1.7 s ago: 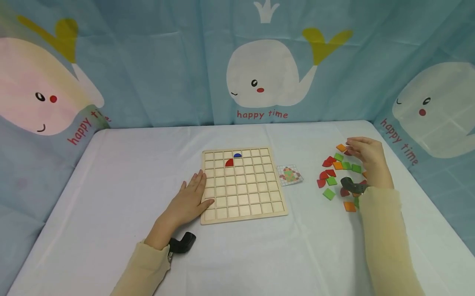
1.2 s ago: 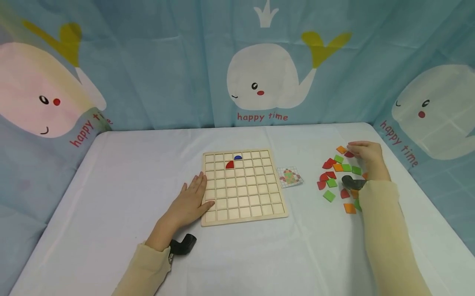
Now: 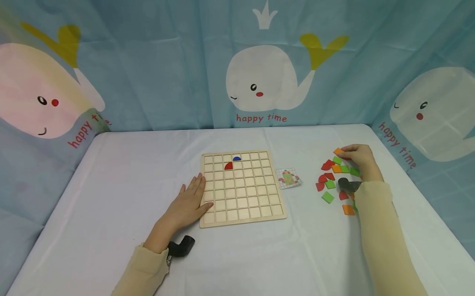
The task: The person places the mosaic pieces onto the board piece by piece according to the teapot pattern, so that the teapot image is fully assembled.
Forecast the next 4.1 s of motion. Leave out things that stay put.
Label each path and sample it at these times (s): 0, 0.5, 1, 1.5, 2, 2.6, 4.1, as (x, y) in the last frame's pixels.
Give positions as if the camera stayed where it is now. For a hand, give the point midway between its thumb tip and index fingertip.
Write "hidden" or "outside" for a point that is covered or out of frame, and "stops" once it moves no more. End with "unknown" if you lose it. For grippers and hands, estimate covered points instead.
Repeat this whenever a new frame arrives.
orange square tile: (338, 151) (339, 151) (328, 140) (316, 142) (305, 144) (286, 150) (245, 160)
right hand: (338, 151) (340, 147) (329, 137) (318, 138) (305, 141) (286, 146) (244, 157)

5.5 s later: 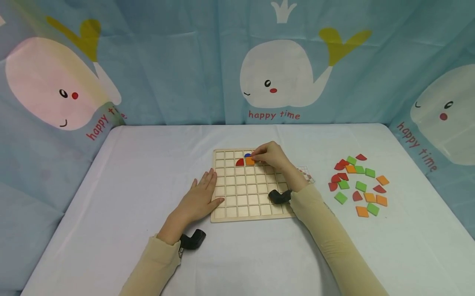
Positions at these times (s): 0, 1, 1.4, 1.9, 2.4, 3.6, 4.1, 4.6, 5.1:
right hand: (247, 158) (247, 159) (250, 154) (267, 151) (287, 151) (348, 146) (364, 149) (364, 153) (366, 155)

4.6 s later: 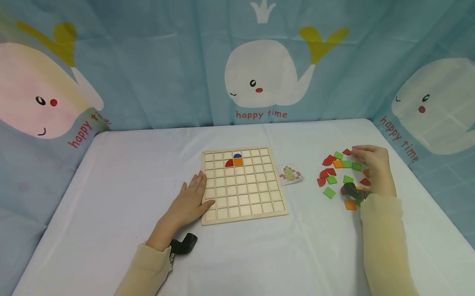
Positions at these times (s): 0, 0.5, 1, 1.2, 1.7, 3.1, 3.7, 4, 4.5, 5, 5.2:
red quarter-circle tile: (347, 152) (347, 152) (346, 151) (345, 152) (343, 152) (337, 150) (323, 148) (312, 149) (306, 150) (291, 153) (283, 154)
right hand: (350, 147) (352, 150) (348, 152) (348, 152) (344, 152) (336, 146) (323, 143) (312, 145) (305, 143) (289, 147) (283, 148)

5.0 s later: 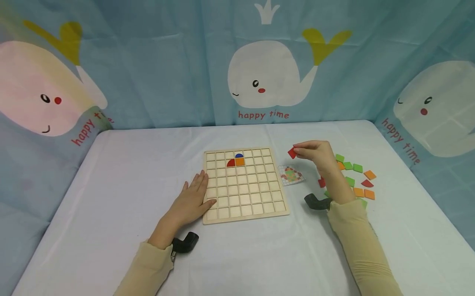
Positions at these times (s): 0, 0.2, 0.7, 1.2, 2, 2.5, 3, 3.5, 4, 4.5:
red quarter-circle tile: (292, 153) (285, 154) (271, 157) (255, 159) (249, 162) stops
right hand: (291, 147) (285, 148) (268, 151) (250, 154) (241, 156) (241, 158) (244, 155) (253, 151) (269, 150) (280, 151)

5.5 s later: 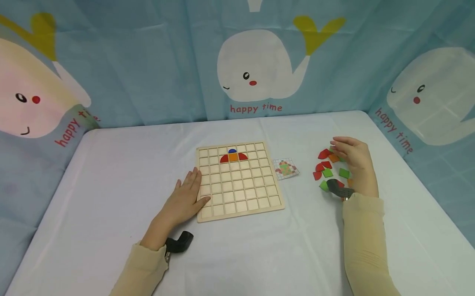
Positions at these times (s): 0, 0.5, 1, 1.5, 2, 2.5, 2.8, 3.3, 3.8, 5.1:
green square tile: (332, 149) (332, 149) (332, 149) (333, 149) (333, 149) (331, 149) (334, 148) (332, 140) (317, 137) (263, 150)
right hand: (331, 139) (340, 141) (337, 145) (336, 147) (335, 148) (333, 147) (335, 145) (333, 136) (318, 134) (263, 147)

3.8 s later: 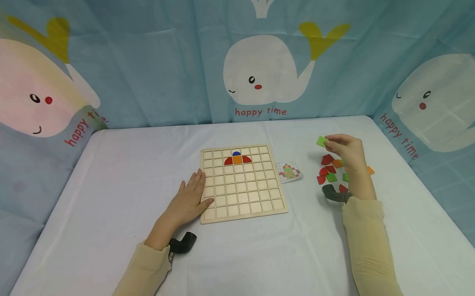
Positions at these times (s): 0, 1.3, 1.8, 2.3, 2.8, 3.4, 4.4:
green square tile: (321, 141) (268, 153) (247, 160) (232, 166) (229, 170) stops
right hand: (322, 138) (267, 150) (246, 156) (230, 164) (226, 168) (225, 167) (229, 164)

